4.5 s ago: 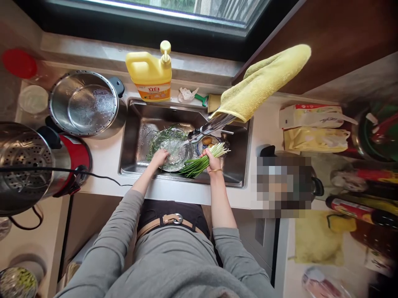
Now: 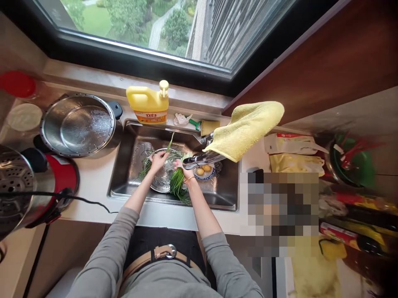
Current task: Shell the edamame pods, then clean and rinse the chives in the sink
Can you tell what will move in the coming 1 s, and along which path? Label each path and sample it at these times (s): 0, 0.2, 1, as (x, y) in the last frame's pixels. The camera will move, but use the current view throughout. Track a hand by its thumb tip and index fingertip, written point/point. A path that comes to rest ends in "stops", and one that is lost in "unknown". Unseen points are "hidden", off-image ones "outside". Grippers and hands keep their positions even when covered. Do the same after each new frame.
single chive stalk: (168, 147) (172, 170) hidden
left hand: (168, 153)/(170, 153) (173, 171)/(175, 172) (174, 157)/(175, 167)

